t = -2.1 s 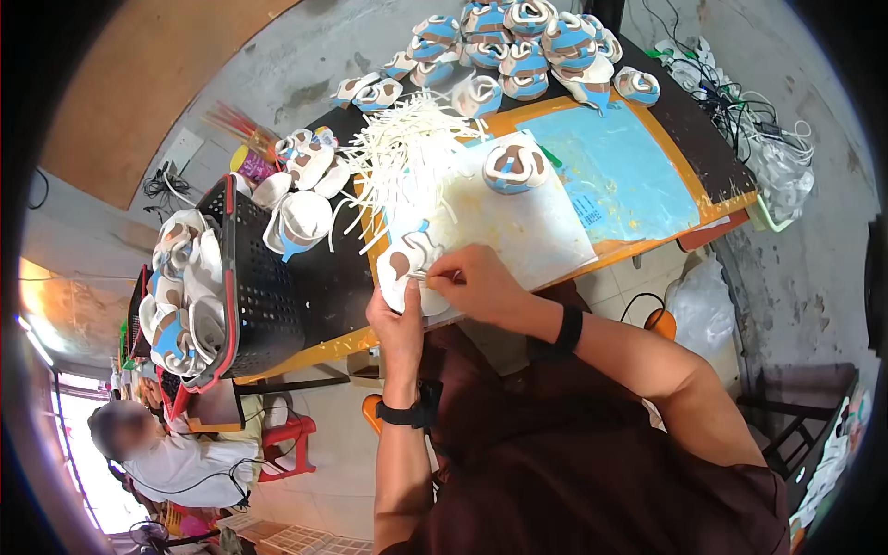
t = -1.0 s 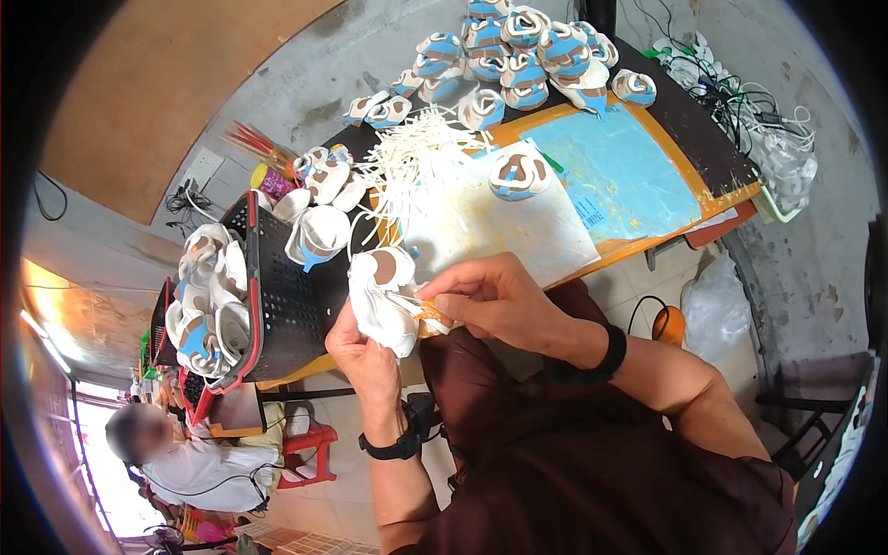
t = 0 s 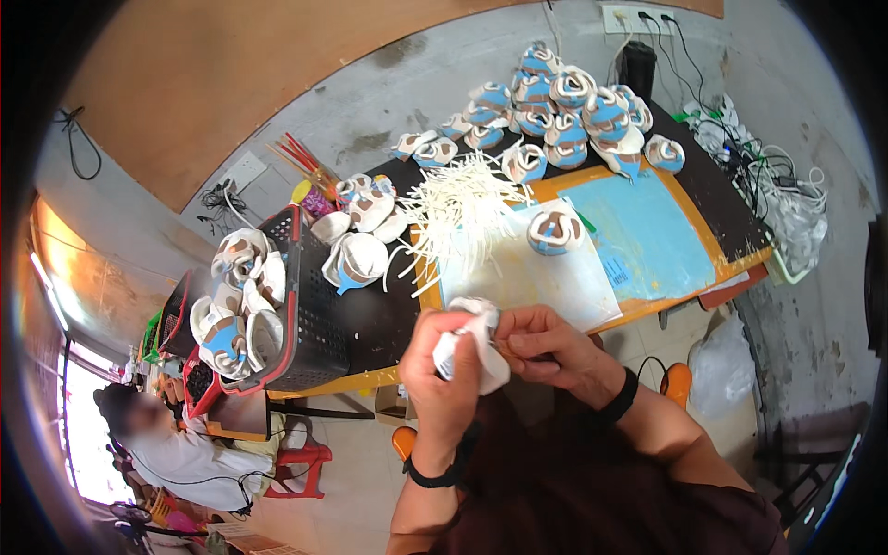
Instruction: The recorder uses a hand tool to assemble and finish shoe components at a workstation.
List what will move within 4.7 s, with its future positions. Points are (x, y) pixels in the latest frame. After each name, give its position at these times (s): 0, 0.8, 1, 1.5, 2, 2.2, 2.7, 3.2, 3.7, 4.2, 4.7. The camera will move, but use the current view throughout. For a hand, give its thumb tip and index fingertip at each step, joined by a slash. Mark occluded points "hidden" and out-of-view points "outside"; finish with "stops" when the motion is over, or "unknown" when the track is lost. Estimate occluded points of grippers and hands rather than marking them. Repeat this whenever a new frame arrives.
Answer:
white, brown and blue shoe upper: (472, 344) (470, 365) (472, 374) (474, 370) (466, 362) (452, 352) (422, 320) (423, 317) (420, 316) (428, 313) (434, 336)
wooden-handled awl: (499, 347) hidden hidden hidden hidden hidden (488, 337) (485, 336) (473, 336) (482, 344) (500, 351)
white shoelace: hidden hidden hidden hidden hidden hidden (450, 346) (447, 350) (449, 351) (477, 387) (480, 407)
left hand: (469, 333)/(469, 325) (486, 369)/(474, 352) (484, 378)/(473, 364) (489, 368)/(475, 350) (503, 385)/(470, 389) (500, 386)/(475, 396) (436, 352)/(401, 311) (423, 358)/(398, 307) (428, 365)/(409, 331) (426, 360)/(420, 339) (455, 382)/(466, 361)
right hand: (510, 342)/(497, 340) (502, 362)/(489, 357) (499, 370)/(486, 366) (501, 376)/(494, 373) (513, 375)/(496, 363) (514, 373)/(496, 361) (480, 357)/(464, 329) (476, 350)/(470, 328) (477, 347)/(459, 332) (478, 356)/(462, 337) (496, 363)/(481, 346)

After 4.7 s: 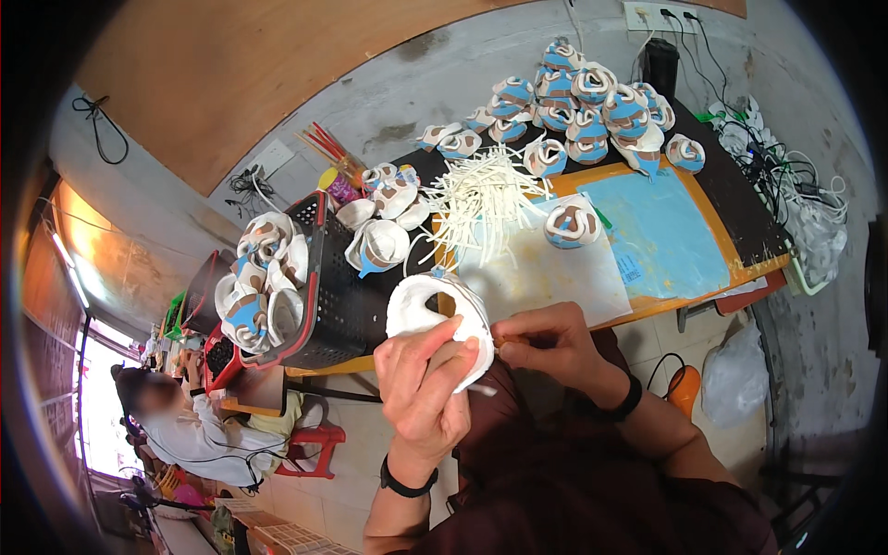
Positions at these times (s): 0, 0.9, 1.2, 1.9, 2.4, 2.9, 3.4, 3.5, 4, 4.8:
white, brown and blue shoe upper: (441, 319) (442, 322) (436, 309) (434, 305) (431, 314) (448, 309) (449, 308) (452, 304) (446, 299) (444, 300)
wooden-handled awl: (505, 339) (467, 329) (461, 333) (467, 327) (483, 331) (460, 386) (472, 376) (479, 362) (487, 321) (481, 323)
white shoelace: (480, 390) (487, 400) (457, 403) (459, 374) (448, 368) (452, 354) (449, 354) (438, 368) (453, 317) (456, 321)
left hand: (459, 365)/(469, 344) (468, 343)/(439, 320) (448, 324)/(433, 319) (440, 315)/(431, 306) (410, 312)/(410, 300) (423, 306)/(426, 293) (427, 304)/(431, 294) (431, 306)/(433, 294) (429, 308)/(431, 291) (442, 313)/(429, 293)
right hand: (501, 350)/(487, 333) (480, 339)/(461, 331) (469, 342)/(454, 322) (463, 332)/(455, 316) (478, 349)/(471, 328) (462, 377)/(445, 371) (461, 377)/(451, 367) (457, 367)/(455, 357) (464, 330)/(473, 333) (461, 333)/(477, 333)

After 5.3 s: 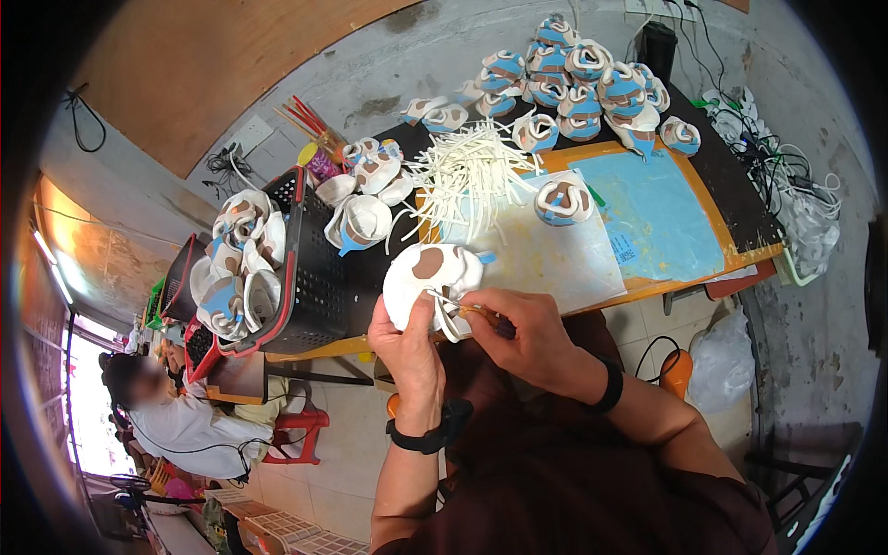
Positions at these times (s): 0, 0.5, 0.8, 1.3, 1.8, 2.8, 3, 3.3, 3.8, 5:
white, brown and blue shoe upper: (430, 282) (430, 282) (430, 280) (431, 280) (430, 278) (429, 277) (433, 278) (438, 277) (427, 286) (428, 317)
wooden-handled awl: (479, 312) (480, 310) (480, 308) (478, 308) (472, 303) (452, 296) (458, 298) (468, 314) (477, 323) (499, 351)
white shoelace: (447, 316) (446, 317) (447, 317) (449, 316) (449, 313) (448, 312) (449, 309) (452, 312) hidden (464, 369)
left hand: (424, 292)/(411, 273) (425, 291)/(411, 273) (425, 289)/(411, 270) (427, 290)/(413, 271) (428, 290)/(417, 272) (427, 291)/(417, 279) (432, 298)/(424, 278) (431, 300)/(426, 273) (443, 319)/(444, 291) (435, 346)/(431, 326)
right hand: (473, 318)/(470, 303) (474, 315)/(470, 303) (473, 313)/(469, 301) (473, 312)/(469, 303) (468, 309)/(465, 304) (454, 302)/(453, 303) (463, 303)/(463, 299) (465, 300)/(464, 301) (481, 324)/(476, 311) (476, 345)/(466, 332)

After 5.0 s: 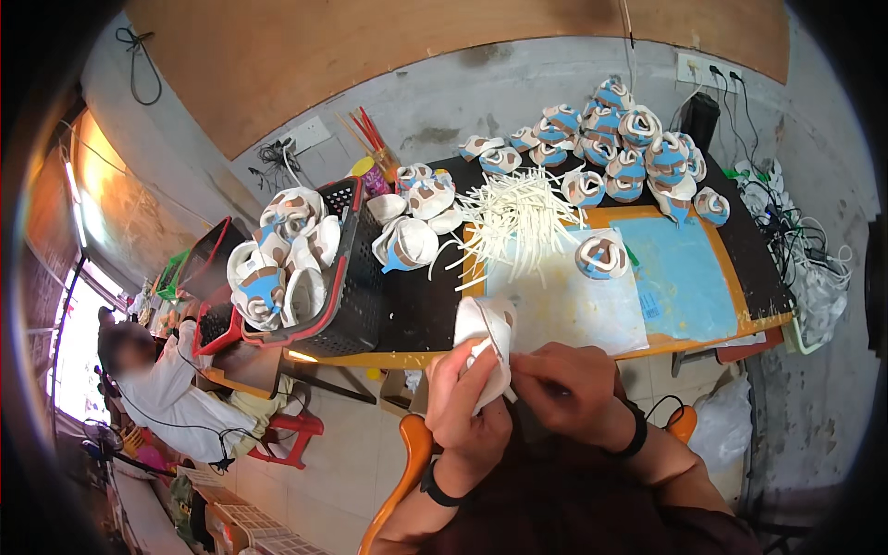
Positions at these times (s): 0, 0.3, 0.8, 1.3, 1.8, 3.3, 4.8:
white, brown and blue shoe upper: (484, 341) (500, 339) (493, 324) (495, 321) (520, 351) (524, 355) (530, 349)
wooden-handled awl: (544, 380) (515, 363) (515, 345) (594, 311) (550, 350) (558, 330) (566, 326)
white shoelace: (509, 393) (508, 385) (508, 364) (504, 359) hidden hidden hidden
left hand: (484, 369)/(487, 349) (488, 366)/(497, 334) (485, 346)/(490, 322) (482, 346)/(501, 323) (515, 384)/(543, 372) (503, 349)/(488, 318) (513, 362)/(508, 342)
right hand: (522, 373)/(517, 359) (517, 371)/(516, 361) (518, 350)/(514, 335) (566, 323)/(563, 314) (548, 365)/(561, 358) (538, 353)/(544, 344) (542, 344)/(552, 334)

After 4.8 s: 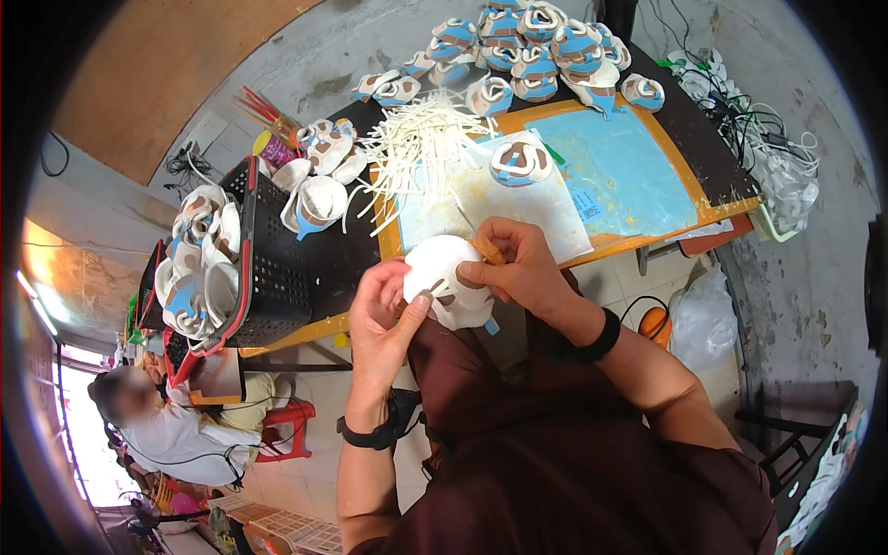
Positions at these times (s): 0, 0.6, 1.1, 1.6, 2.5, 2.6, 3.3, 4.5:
white, brown and blue shoe upper: (448, 282) (444, 275) (442, 288) (448, 313) (450, 313) (450, 314) (445, 303) (440, 296)
wooden-handled awl: (484, 247) (495, 237) (492, 259) (518, 297) (501, 268) (501, 269) (493, 269) (488, 261)
white shoelace: hidden hidden hidden hidden (457, 313) (457, 314) (450, 298) (447, 292)
left hand: (434, 301)/(422, 280) (437, 303)/(425, 280) (430, 298)/(422, 286) (425, 337)/(416, 311) (433, 326)/(444, 301) (432, 322)/(444, 300) (423, 300)/(440, 278) (414, 300)/(428, 282)
right hand: (461, 273)/(470, 260) (469, 255)/(478, 247) (470, 274)/(462, 277) (485, 330)/(484, 306) (478, 282)/(482, 308) (478, 279)/(480, 305) (472, 267)/(468, 282) (470, 263)/(467, 278)

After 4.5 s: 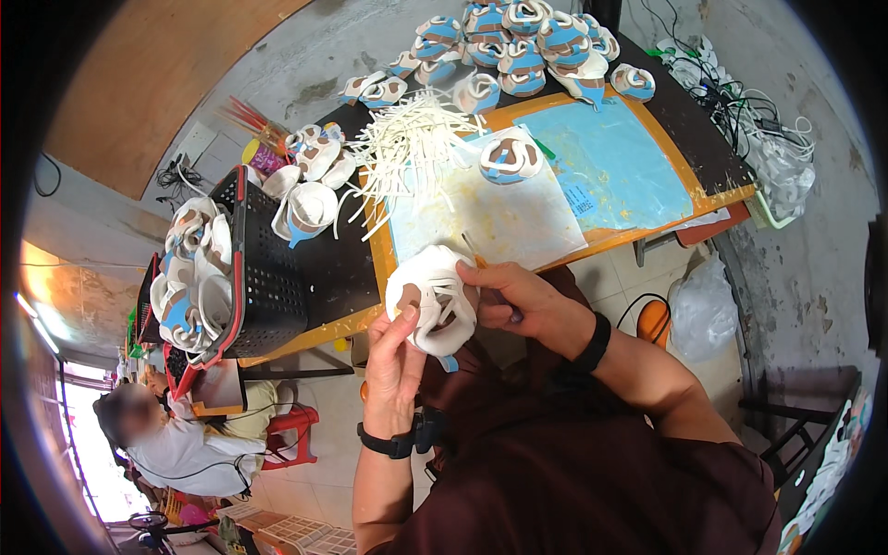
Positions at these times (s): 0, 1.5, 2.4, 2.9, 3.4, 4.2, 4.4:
white, brown and blue shoe upper: (433, 300) (436, 291) (408, 291) (399, 294) (400, 296) (375, 300) (369, 301)
wooden-handled awl: (480, 262) (482, 262) (449, 291) (448, 291) (445, 295) (441, 314) (444, 325)
white shoelace: (440, 296) (442, 289) hidden hidden (415, 295) (399, 307) (394, 309)
left hand: (406, 306)/(420, 286) (416, 301)/(424, 282) (412, 310)/(405, 290) (418, 319)/(399, 296) (412, 319)/(394, 294) (389, 321)/(371, 297) (381, 320)/(364, 299)
right hand: (462, 265)/(459, 280) (455, 276)/(467, 279) (428, 311)/(432, 298) (433, 310)/(446, 303) (431, 315)/(444, 309) (426, 326)/(436, 308) (433, 335)/(436, 322)

